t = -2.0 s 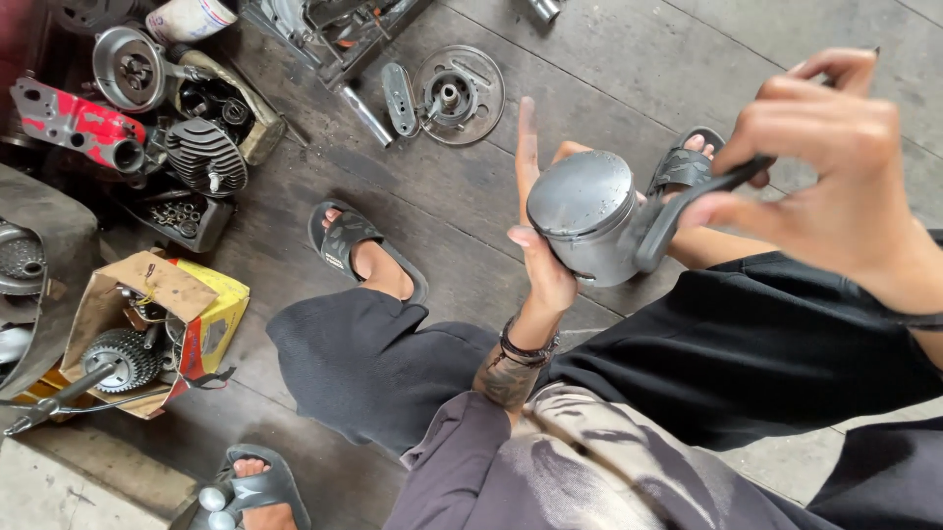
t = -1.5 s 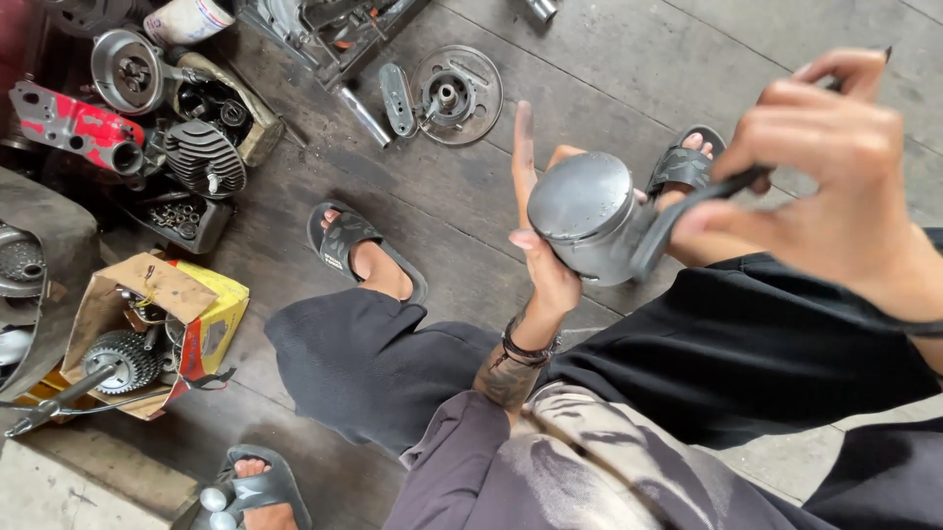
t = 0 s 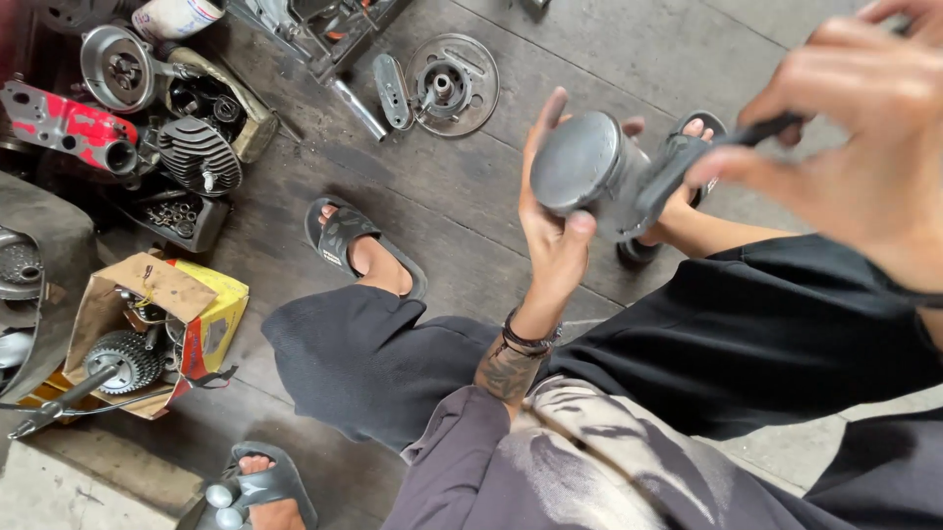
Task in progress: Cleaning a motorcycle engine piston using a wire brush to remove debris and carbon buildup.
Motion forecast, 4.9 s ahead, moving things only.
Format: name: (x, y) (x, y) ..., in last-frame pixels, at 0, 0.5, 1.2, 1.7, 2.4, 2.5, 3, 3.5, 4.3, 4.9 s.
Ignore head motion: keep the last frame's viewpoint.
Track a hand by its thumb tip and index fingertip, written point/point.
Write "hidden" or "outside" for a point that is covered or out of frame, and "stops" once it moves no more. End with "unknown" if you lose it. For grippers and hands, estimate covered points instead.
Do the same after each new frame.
silver metal piston: (589, 171) (581, 194) (588, 207) (594, 197) (592, 195) (596, 193) (591, 195) (587, 191) (588, 181) (591, 210)
black wire brush: (759, 132) (766, 129) (785, 131) (772, 139) (782, 117) (761, 164) (768, 160) (753, 161) (744, 149) (767, 108)
left hand: (596, 212)/(562, 97) (493, 216)/(513, 98) (503, 232)/(515, 106) (507, 223)/(526, 96) (522, 240)/(513, 107) (527, 235)/(516, 105) (520, 239)/(509, 108) (521, 238)/(509, 110) (536, 226)/(503, 107) (525, 248)/(538, 95)
right hand: (677, 168)/(748, 146) (667, 172)/(737, 150) (702, 179)/(777, 139) (679, 182)/(751, 162) (700, 171)/(772, 120) (660, 219)/(734, 177) (663, 203)/(742, 176) (652, 213)/(726, 177) (663, 192)/(727, 164) (697, 149)/(754, 113)

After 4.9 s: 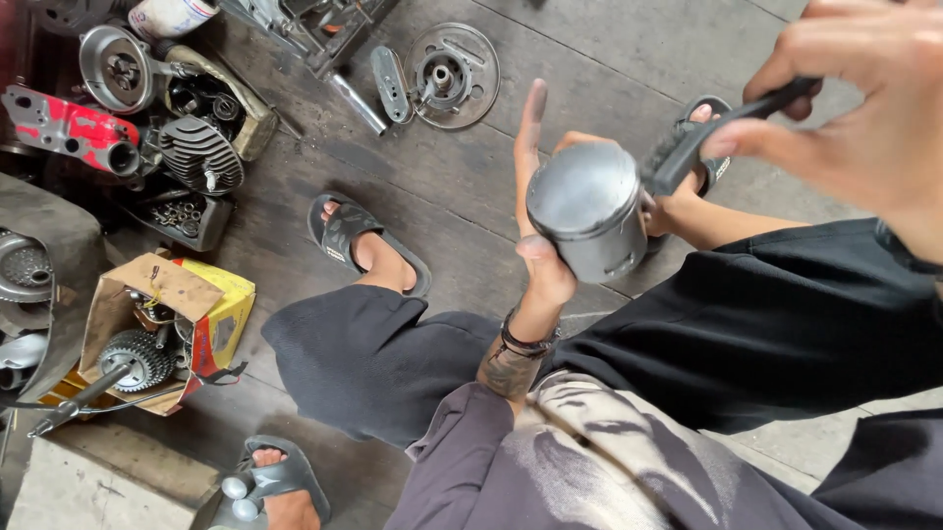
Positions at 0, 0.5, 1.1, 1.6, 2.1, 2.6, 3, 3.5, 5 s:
silver metal piston: (588, 211) (588, 225) (594, 213) (601, 215) (580, 233) (568, 232) (567, 225) (590, 208) (579, 201)
black wire brush: (772, 100) (745, 129) (750, 134) (757, 164) (852, 14) (854, 17) (835, 16) (806, 23) (683, 246)
left hand: (520, 253)/(533, 91) (484, 231)/(586, 90) (503, 239)/(569, 92) (511, 238)/(567, 92) (512, 227)/(654, 121) (499, 194)/(682, 104) (497, 190)/(672, 104) (537, 200)/(621, 97) (510, 173)/(578, 80)
right hand: (699, 144)/(759, 106) (671, 183)/(722, 145) (669, 187)/(730, 152) (662, 241)/(729, 190) (844, 32)/(855, 24) (874, 12)/(854, 7) (894, 5)/(822, 29) (853, 23)/(807, 62) (715, 232)/(672, 245)

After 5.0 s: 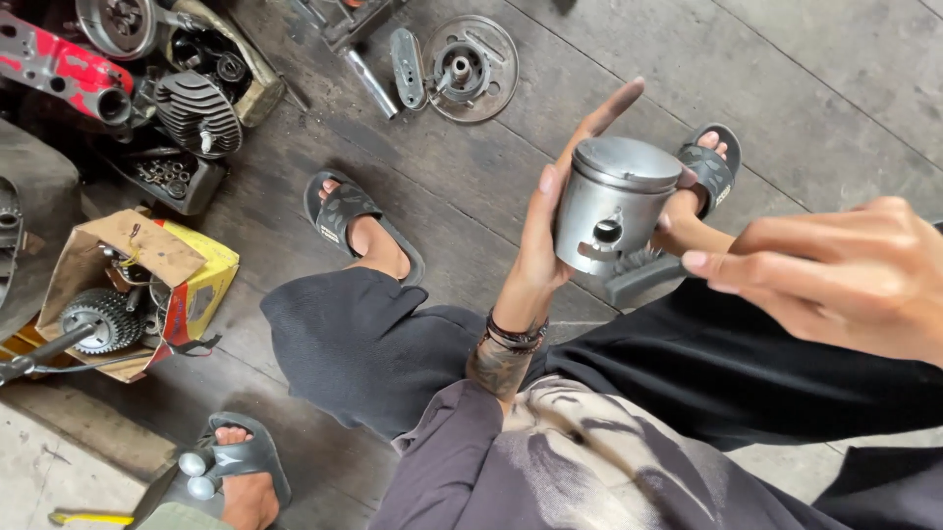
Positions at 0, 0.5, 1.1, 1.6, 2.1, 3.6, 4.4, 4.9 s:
silver metal piston: (614, 206) (616, 199) (630, 190) (633, 189) (619, 209) (587, 151) (614, 164) (613, 176)
black wire brush: (707, 265) (697, 241) (722, 258) (706, 244) (744, 186) (716, 153) (791, 120) (791, 133)
left hand: (556, 168)/(628, 90) (521, 168)/(627, 99) (530, 197)/(634, 99) (584, 165)/(622, 90) (515, 185)/(604, 85) (539, 141)/(580, 54) (567, 157)/(591, 86) (552, 173)/(591, 86)
right hand: (739, 255)/(698, 261) (746, 242)/(702, 240) (737, 250)/(690, 243) (752, 241)/(711, 240) (771, 193)/(762, 175) (649, 203)/(675, 190) (707, 131)/(738, 139) (721, 145)/(746, 148)

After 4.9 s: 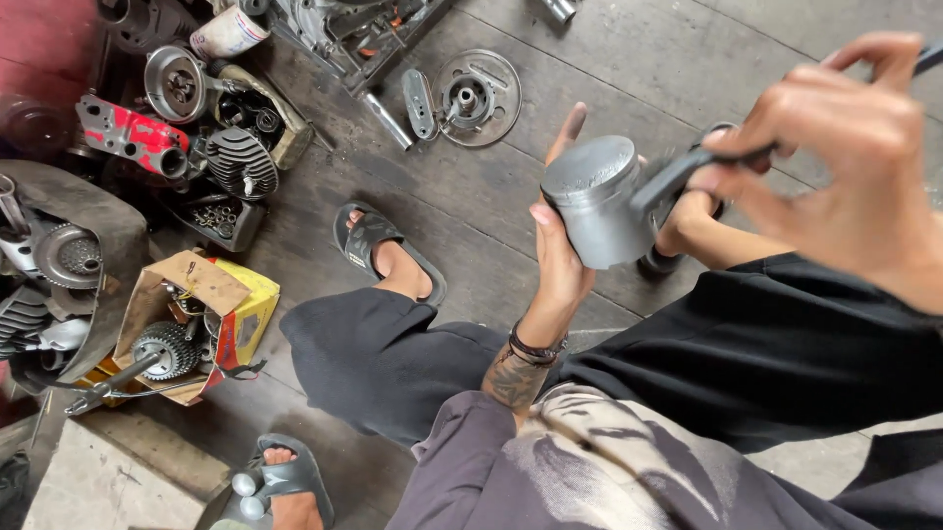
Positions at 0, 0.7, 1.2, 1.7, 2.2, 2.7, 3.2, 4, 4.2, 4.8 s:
silver metal piston: (600, 202) (616, 218) (599, 227) (604, 224) (616, 238) (617, 241) (615, 230) (603, 230) (601, 226) (627, 193)
black wire brush: (766, 147) (741, 191) (744, 197) (742, 210) (758, 218) (761, 211) (737, 223) (728, 242) (727, 224) (833, 103)
left hand: (537, 205)/(575, 120) (561, 203)/(617, 132) (537, 200)/(612, 131) (556, 199)/(612, 131) (563, 198)/(650, 152) (543, 199)/(657, 165) (534, 228)/(594, 134) (515, 241)/(553, 131) (517, 235)/(548, 133) (624, 255)/(552, 124)
right hand: (702, 164)/(724, 166) (680, 196)/(699, 194) (670, 215)/(695, 216) (664, 231)/(690, 249) (668, 256)/(673, 262) (708, 247)/(692, 248) (697, 221)/(728, 218) (697, 222)/(729, 234) (699, 232)/(725, 242) (806, 114)/(826, 80)

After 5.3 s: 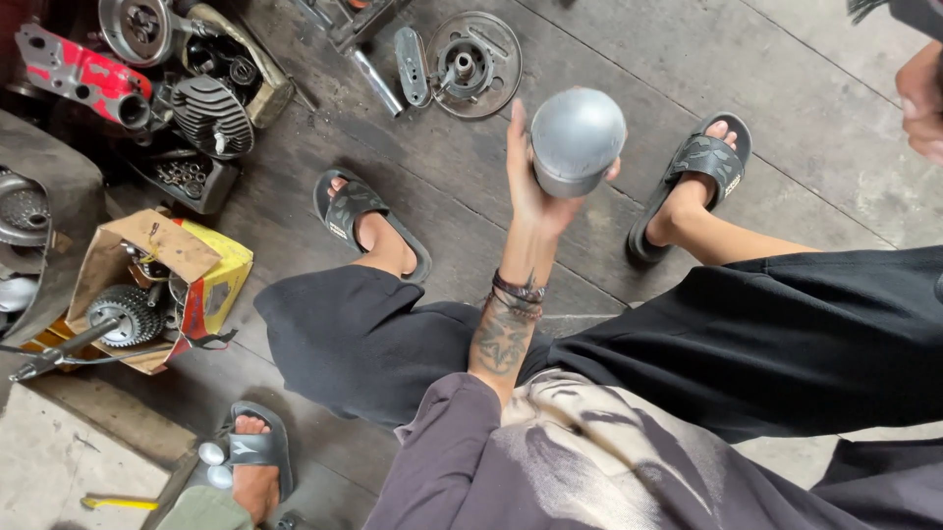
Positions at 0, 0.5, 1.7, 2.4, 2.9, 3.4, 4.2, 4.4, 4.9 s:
silver metal piston: (576, 141) (585, 142) (591, 167) (570, 169) (562, 165) (567, 167) (568, 183) (570, 184) (593, 190)
black wire brush: (906, 12) (810, 74) (670, 196) (699, 140) (664, 216) (676, 211) (683, 227) (686, 196) (690, 190)
left hand: (519, 108)/(578, 93) (541, 101)/(567, 104) (553, 123)/(566, 123) (527, 117)/(543, 119) (518, 124)/(533, 121) (521, 123)/(535, 122) (521, 140)/(537, 135) (527, 138)/(541, 136) (550, 146)/(565, 145)
right hand: (923, 88)/(904, 102) (840, 104)/(819, 62) (703, 193)/(670, 182) (720, 164)/(677, 139) (684, 215)/(639, 198) (691, 197)/(650, 181) (677, 211)/(670, 202) (685, 193)/(672, 182) (626, 223)/(687, 200)

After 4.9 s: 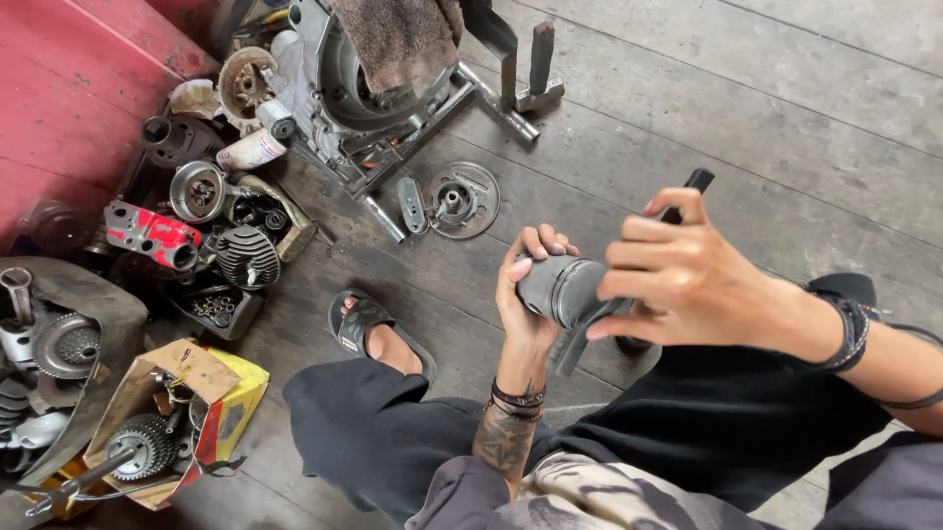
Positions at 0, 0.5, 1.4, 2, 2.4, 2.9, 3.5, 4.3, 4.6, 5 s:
silver metal piston: (563, 290) (562, 302) (567, 315) (566, 314) (579, 324) (583, 321) (579, 329) (577, 324) stops
black wire brush: (626, 280) (658, 276) (683, 284) (683, 289) (696, 329) (713, 340) (711, 291) (699, 290) (698, 305) (703, 339)
left hand: (525, 261)/(536, 260) (524, 273)/(535, 270) (530, 282)/(545, 284) (529, 282)/(545, 280) (540, 294)/(556, 294) (549, 304)/(563, 299) (549, 315)/(562, 308) (540, 305)/(554, 301) (546, 308)/(557, 302) (553, 310)/(564, 304)
right hand: (585, 309)/(626, 287) (598, 301)/(639, 281) (683, 319)/(695, 308) (661, 310)/(682, 286) (675, 350)/(711, 329) (687, 358)/(720, 341) (705, 334)/(727, 325) (682, 340)/(702, 304) (671, 351)/(700, 314) (685, 362)/(704, 320)

